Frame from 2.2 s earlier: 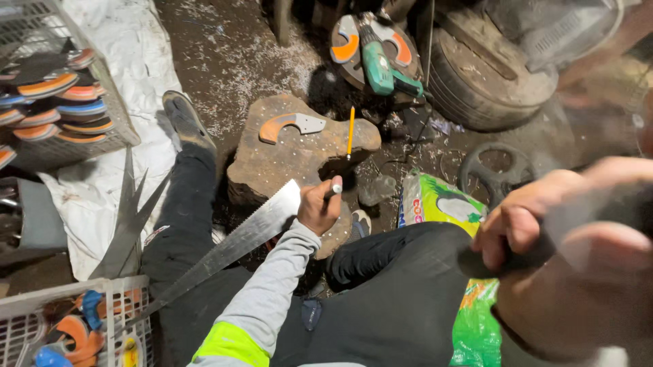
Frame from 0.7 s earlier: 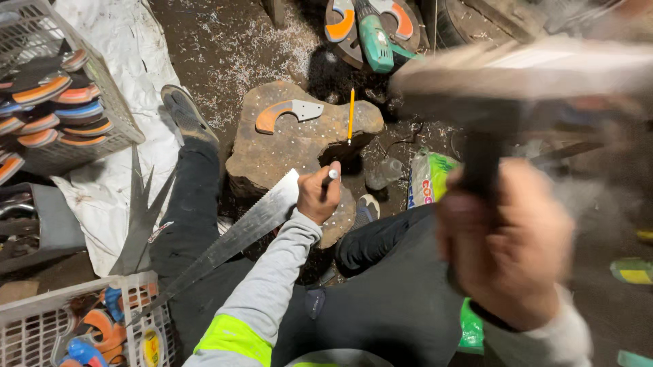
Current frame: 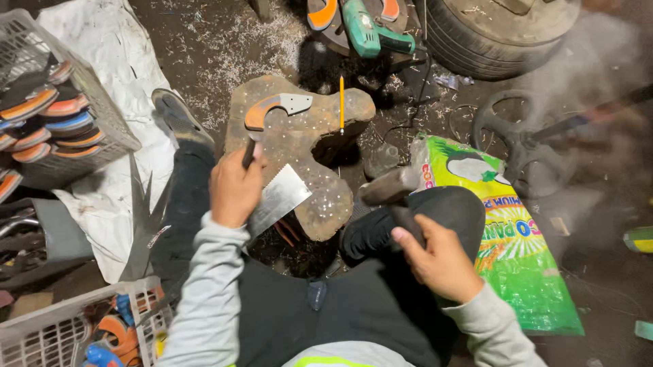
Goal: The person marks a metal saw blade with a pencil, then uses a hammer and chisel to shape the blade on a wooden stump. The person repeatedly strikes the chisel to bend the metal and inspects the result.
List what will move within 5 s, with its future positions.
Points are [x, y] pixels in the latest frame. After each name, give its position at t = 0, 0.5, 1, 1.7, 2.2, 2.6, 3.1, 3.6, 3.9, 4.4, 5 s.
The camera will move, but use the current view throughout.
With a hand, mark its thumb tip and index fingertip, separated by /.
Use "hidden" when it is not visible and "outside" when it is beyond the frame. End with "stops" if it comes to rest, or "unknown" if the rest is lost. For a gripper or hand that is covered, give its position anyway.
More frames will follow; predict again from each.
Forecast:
tapered steel saw blade: [255, 220] [246, 231] [262, 251] [266, 248] [255, 210] [264, 211] [297, 197] stops
short sledge hammer: [398, 202] [377, 216] [345, 196] [333, 202] [357, 188] stops
dark steel rod chisel: [248, 158] [237, 240] [259, 231] [260, 230] [251, 224] [241, 240] [258, 170] [284, 139] [278, 137] stops
left hand: [258, 155]/[257, 164] [245, 251]/[243, 228] [269, 240]/[256, 242] [272, 241]/[264, 240] [258, 234]/[254, 209] [264, 243]/[260, 218] [275, 156]/[268, 173] [279, 104]/[285, 124] [271, 105]/[282, 125] [271, 106]/[277, 138] [267, 107]/[276, 135]
right hand: [398, 235]/[407, 240] [377, 244]/[384, 256] [343, 218]/[356, 211] [335, 219]/[348, 216] [353, 206]/[360, 207] stops

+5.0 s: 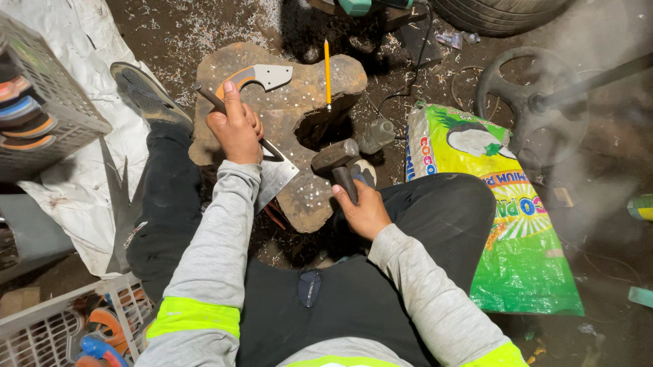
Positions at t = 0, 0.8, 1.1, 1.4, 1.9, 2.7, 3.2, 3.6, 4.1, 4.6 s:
short sledge hammer: [340, 168] [340, 169] [339, 169] [339, 169] [338, 170] [313, 110] [306, 110] [444, 148] [353, 193] [344, 198]
dark steel rod chisel: [241, 123] [240, 126] [239, 127] [240, 128] [245, 129] [283, 132] [290, 135] [232, 127] [243, 119] [242, 120]
left hand: [225, 86]/[240, 118] [223, 87]/[238, 124] [225, 88]/[238, 123] [226, 90]/[239, 121] [237, 92]/[249, 124] [290, 121]/[292, 132] [294, 118]/[299, 122] [238, 99]/[252, 122] [250, 96]/[263, 127] [248, 96]/[262, 127]
right hand: [335, 188]/[344, 196] [335, 187]/[343, 194] [334, 188]/[343, 196] [334, 188]/[342, 196] [334, 189]/[343, 196] [338, 162]/[353, 149] [274, 173]/[300, 157] [432, 204]/[441, 215] [359, 230]/[364, 236] [350, 234]/[355, 236]

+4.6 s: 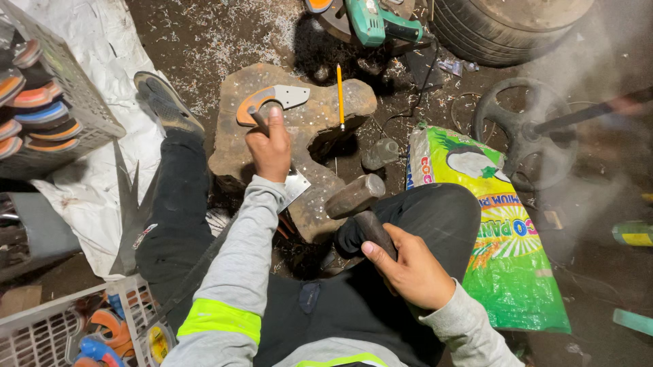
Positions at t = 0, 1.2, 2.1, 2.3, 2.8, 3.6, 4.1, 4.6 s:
tapered steel saw blade: [217, 247] [217, 247] [217, 247] [246, 213] [252, 229] [258, 233] [241, 230] [253, 216]
short sledge hammer: [362, 212] [332, 152] [337, 192] [343, 185] [337, 185] [318, 192] [351, 179] [348, 179]
dark steel rod chisel: [266, 133] [309, 170] [239, 171] [227, 234] [221, 226] [231, 229] [248, 217] [223, 231]
left hand: [275, 111]/[284, 140] [314, 142]/[320, 138] [256, 159]/[246, 158] [260, 226]/[258, 199] [260, 210]/[251, 207] [264, 215]/[255, 208] [257, 229]/[256, 211] [268, 218]/[252, 209]
right hand: [368, 246]/[371, 249] [329, 179]/[357, 170] [339, 210]/[344, 211] [344, 205]/[343, 216] [332, 210]/[347, 200] [325, 218]/[339, 204] [347, 200]/[348, 207] [345, 197]/[348, 208]

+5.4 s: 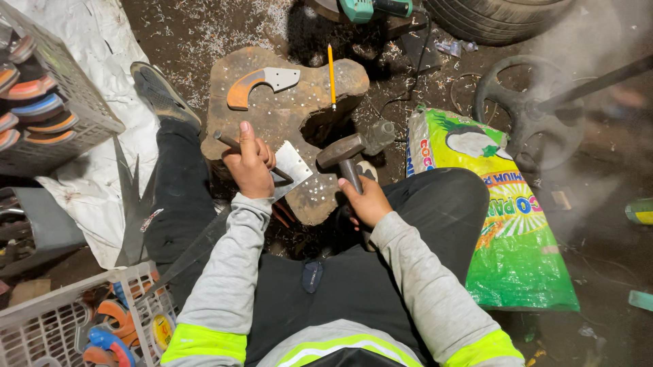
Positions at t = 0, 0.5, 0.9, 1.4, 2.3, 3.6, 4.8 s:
short sledge hammer: [345, 162] [344, 163] [344, 162] [345, 162] [330, 167] [362, 226] [398, 120]
dark steel rod chisel: [255, 158] [255, 160] [257, 160] [258, 160] [299, 171] [263, 159] [308, 157]
left hand: [242, 125]/[252, 160] [246, 127]/[255, 161] [250, 127]/[260, 161] [253, 129]/[262, 161] [308, 156]/[314, 156] [267, 134]/[276, 165] [313, 144]/[311, 158]
right hand: [340, 181]/[343, 191] [339, 180]/[342, 191] [340, 181]/[343, 191] [340, 181]/[343, 192] [338, 210]/[356, 194] [367, 256]/[369, 259] [349, 179]/[369, 174]

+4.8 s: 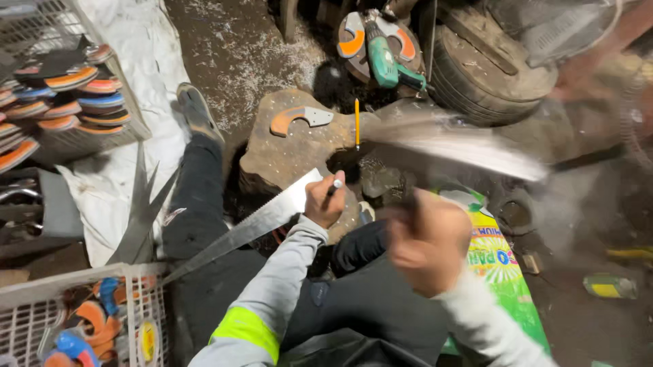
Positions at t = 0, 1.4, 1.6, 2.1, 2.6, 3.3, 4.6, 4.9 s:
tapered steel saw blade: [255, 224] [255, 224] [255, 224] [269, 213] [276, 223] [277, 233] [233, 250] [227, 265]
short sledge hammer: [439, 163] [342, 199] [333, 208] [357, 196] [351, 191] [318, 194] [320, 188] [316, 198]
dark steel rod chisel: [333, 190] [301, 170] [280, 181] [225, 246] [256, 218] [261, 223] [197, 267] [190, 309]
left hand: [340, 179]/[335, 191] [314, 155]/[312, 174] [263, 148]/[275, 166] [240, 238]/[251, 213] [269, 223]/[257, 224] [274, 222]/[262, 220] [214, 259]/[204, 264] [223, 293]/[238, 312]
right hand: [394, 206]/[409, 203] [333, 216]/[346, 207] [331, 225]/[342, 218] [350, 215]/[350, 225] [348, 219]/[358, 206] [324, 216]/[336, 207] [324, 205]/[338, 197] [316, 225]/[329, 201]

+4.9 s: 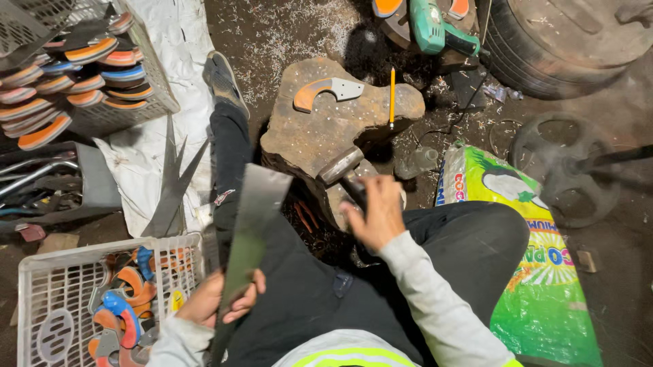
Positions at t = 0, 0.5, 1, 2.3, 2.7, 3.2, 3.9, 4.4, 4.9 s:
tapered steel saw blade: [247, 245] [443, 162] [466, 168] [400, 197] [405, 206] [450, 205] [470, 203] [471, 202] [454, 199]
short sledge hammer: [347, 177] [361, 159] stops
dark steel rod chisel: [212, 280] [280, 207] [345, 140] [352, 143] stops
orange and grey saw handle: [325, 85] [325, 85] [325, 85] [290, 166] [294, 163] [333, 193] [341, 195] [339, 193] [333, 194]
left hand: [245, 267]/[259, 286] [291, 178]/[291, 177] [329, 139]/[330, 129] [295, 154]/[307, 132] [309, 161]/[311, 130] [340, 205]/[352, 168] [349, 211]/[365, 172] [345, 210]/[361, 170] [341, 208]/[353, 168]
right hand: [344, 206]/[361, 181] [452, 167]/[431, 156] [459, 166]/[442, 163] [361, 177]/[392, 177] [365, 183]/[394, 180] [388, 191]/[427, 185] [398, 195]/[442, 190] [397, 193]/[437, 188] [388, 190]/[427, 178]

